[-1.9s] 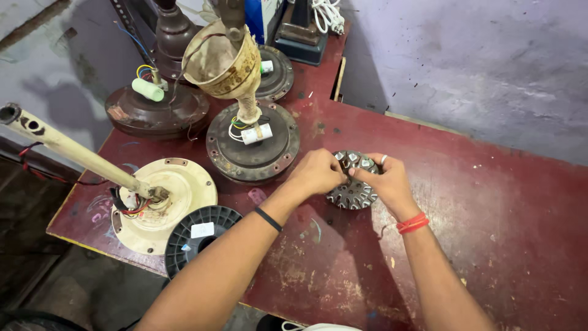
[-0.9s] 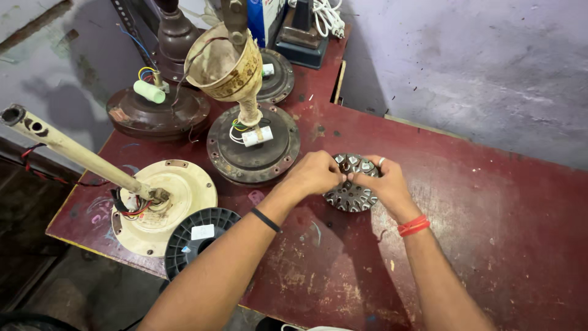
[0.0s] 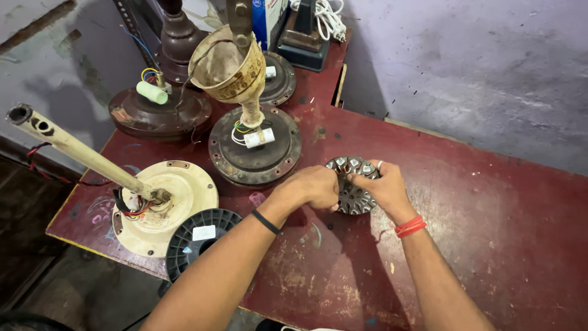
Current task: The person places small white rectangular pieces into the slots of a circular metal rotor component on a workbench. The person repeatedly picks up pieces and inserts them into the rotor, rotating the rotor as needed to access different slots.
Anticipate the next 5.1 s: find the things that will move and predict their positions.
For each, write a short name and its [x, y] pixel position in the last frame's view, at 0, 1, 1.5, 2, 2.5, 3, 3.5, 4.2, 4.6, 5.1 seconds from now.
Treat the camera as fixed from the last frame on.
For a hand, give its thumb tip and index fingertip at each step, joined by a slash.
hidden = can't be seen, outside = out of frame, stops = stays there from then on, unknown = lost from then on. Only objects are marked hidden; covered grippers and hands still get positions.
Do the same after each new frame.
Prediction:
left hand: [330, 205]/[332, 203] [333, 209]/[328, 212] [345, 176]/[345, 189] [346, 157]/[343, 169] [345, 153]/[345, 167] [346, 152]/[342, 159] [341, 157]/[336, 165] [344, 155]/[338, 169] [344, 161]/[336, 172] [348, 170]/[343, 165]
right hand: [352, 176]/[354, 175] [359, 182]/[362, 152] [355, 183]/[352, 173] [355, 180]/[358, 162] [356, 181]/[356, 157] [358, 174]/[360, 153] [356, 175]/[359, 153] [357, 177]/[358, 156] [359, 174]/[359, 155] [360, 179]/[357, 162]

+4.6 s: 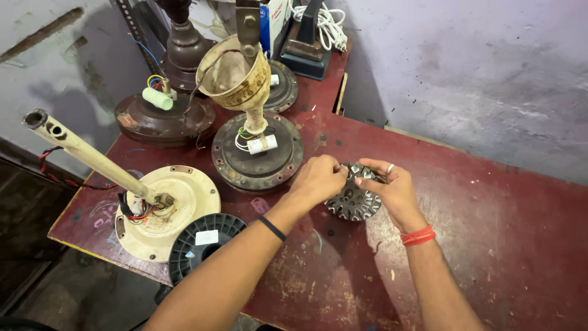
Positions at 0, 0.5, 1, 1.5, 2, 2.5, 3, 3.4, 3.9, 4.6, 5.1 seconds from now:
left hand: [345, 168]/[337, 179] [349, 177]/[344, 173] [351, 177]/[349, 175] [345, 187]/[345, 180] [345, 181]/[349, 174] [347, 171]/[344, 169] [338, 174]/[329, 175] [344, 171]/[342, 174] [334, 203]/[333, 201] [338, 212]/[328, 201] [341, 182]/[352, 180]
right hand: [360, 182]/[360, 163] [360, 186]/[358, 170] [370, 183]/[359, 170] [359, 179]/[355, 175] [357, 184]/[354, 175] [357, 184]/[355, 173] [353, 180]/[356, 178] stops

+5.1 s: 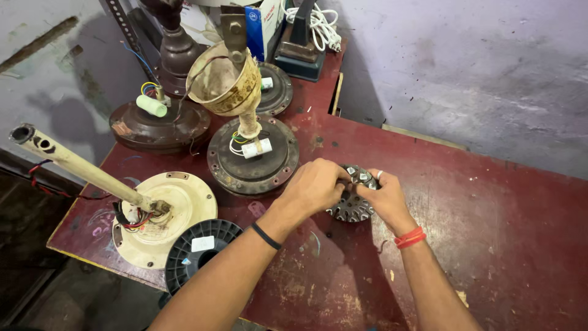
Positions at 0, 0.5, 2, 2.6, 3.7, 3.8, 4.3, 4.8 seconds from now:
left hand: [337, 185]/[347, 182] [341, 185]/[349, 181] [333, 197]/[334, 195] [324, 229]/[318, 224] [317, 243]/[313, 240] [319, 238]/[315, 235] [327, 231]/[331, 229] [284, 196]/[265, 163]
right hand: [357, 187]/[354, 180] [356, 185]/[355, 181] [349, 182]/[352, 180] [350, 186]/[355, 184] [351, 185]/[355, 183] [349, 189]/[354, 176] [351, 197]/[345, 173] [297, 264]/[291, 236]

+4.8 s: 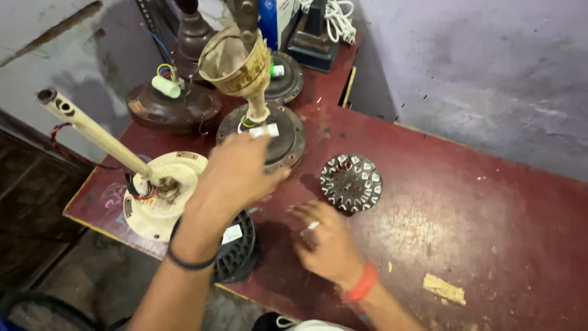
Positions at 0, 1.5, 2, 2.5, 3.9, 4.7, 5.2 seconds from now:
black ribbed plastic spool: [221, 244] [221, 239] [210, 237] [217, 233] [209, 231] stops
left hand: [285, 172]/[269, 140] [251, 281]/[259, 202] [247, 258]/[203, 193] [232, 274]/[244, 196] [355, 214]/[345, 214] [345, 215]/[341, 222] [350, 170]/[348, 184]
right hand: [295, 239]/[290, 211] [304, 222]/[305, 221] [313, 219]/[314, 220] [314, 219]/[315, 220] [318, 251]/[323, 250] [364, 174]/[354, 157] [360, 182]/[355, 169]

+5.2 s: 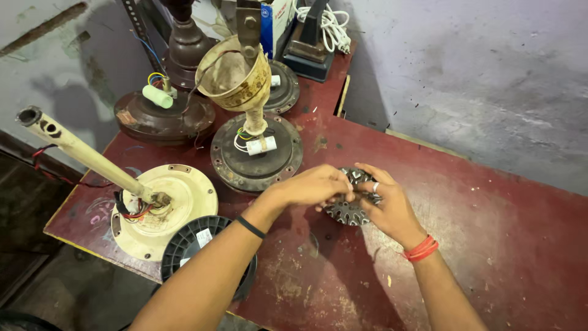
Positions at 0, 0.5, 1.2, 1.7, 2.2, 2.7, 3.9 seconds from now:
left hand: [348, 189]/[346, 202] [348, 194]/[341, 205] [353, 173]/[349, 183] [350, 171]/[344, 175] [347, 168]/[341, 175] [347, 170]/[338, 175] [343, 184]/[335, 188]
right hand: [358, 201]/[353, 188] [358, 191]/[355, 185] [358, 197]/[359, 171] [358, 196]/[361, 165] [355, 195]/[358, 166] [355, 196]/[355, 176] [356, 195]/[353, 179]

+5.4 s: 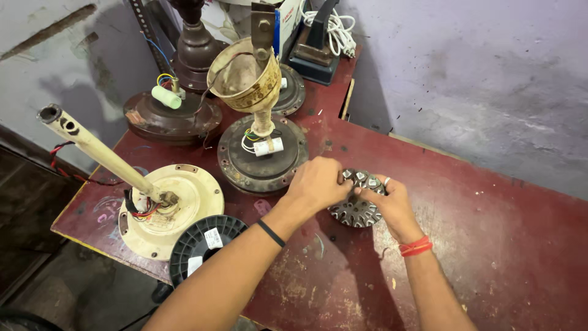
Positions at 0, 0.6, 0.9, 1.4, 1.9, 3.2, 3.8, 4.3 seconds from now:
left hand: [348, 184]/[335, 184] [345, 194]/[340, 193] [346, 198]/[341, 196] [337, 207]/[337, 203] [331, 212]/[334, 211] [320, 242]/[312, 239] [353, 202]/[343, 219] [351, 182]/[341, 198]
right hand: [358, 191]/[358, 184] [359, 184]/[359, 176] [358, 187]/[357, 181] [359, 190]/[359, 181] [357, 190]/[357, 183] [364, 199]/[371, 168] [358, 208]/[354, 189] [357, 204]/[353, 191]

